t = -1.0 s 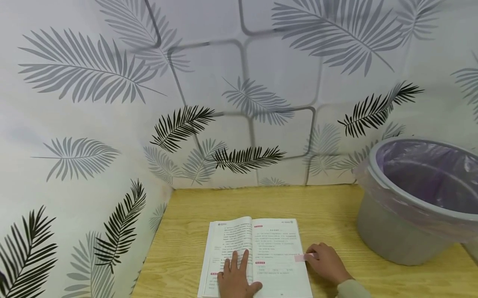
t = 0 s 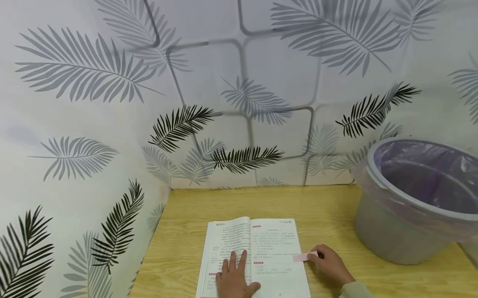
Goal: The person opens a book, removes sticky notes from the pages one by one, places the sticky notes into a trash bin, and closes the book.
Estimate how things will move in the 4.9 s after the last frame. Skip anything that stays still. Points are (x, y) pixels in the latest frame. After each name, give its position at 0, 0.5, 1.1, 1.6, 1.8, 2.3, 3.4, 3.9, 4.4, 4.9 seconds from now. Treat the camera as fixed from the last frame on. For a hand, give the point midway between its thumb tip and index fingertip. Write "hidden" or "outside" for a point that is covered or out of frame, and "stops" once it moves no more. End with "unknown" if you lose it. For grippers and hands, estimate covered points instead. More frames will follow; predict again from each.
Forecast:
pink sticky note strip: (305, 257) (305, 256) (306, 256) (307, 255) (307, 255) (307, 256) (311, 251) (308, 241) (316, 233) (323, 226)
right hand: (305, 247) (305, 247) (305, 246) (306, 246) (306, 246) (306, 246) (309, 241) (306, 230) (314, 225) (323, 220)

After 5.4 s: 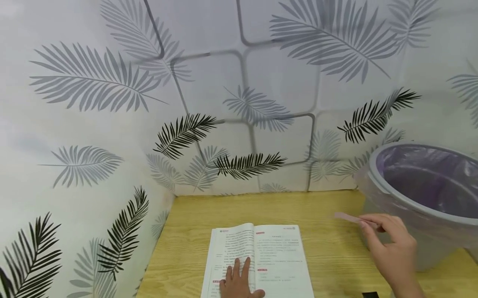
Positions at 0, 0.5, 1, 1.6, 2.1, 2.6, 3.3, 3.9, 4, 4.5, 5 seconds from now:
pink sticky note strip: (353, 219) (390, 212) (416, 205) (423, 208) (426, 200) (425, 202) (428, 203) (430, 206) (430, 206) (429, 206) hidden
right hand: (352, 216) (390, 209) (414, 206) (424, 203) (428, 200) stops

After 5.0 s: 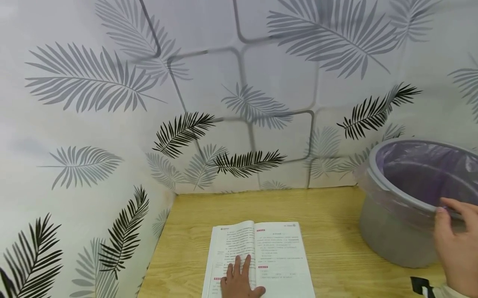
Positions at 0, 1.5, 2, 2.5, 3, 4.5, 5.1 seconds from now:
pink paperback book: (256, 262) (256, 262) (258, 261) (258, 260) (262, 260) (275, 258) (279, 255)
left hand: (257, 261) (241, 257) (225, 259) (226, 255) (230, 252) (257, 243) (276, 269)
right hand: (429, 197) (258, 262) (243, 271) (243, 273) (244, 273) (261, 242) (289, 250)

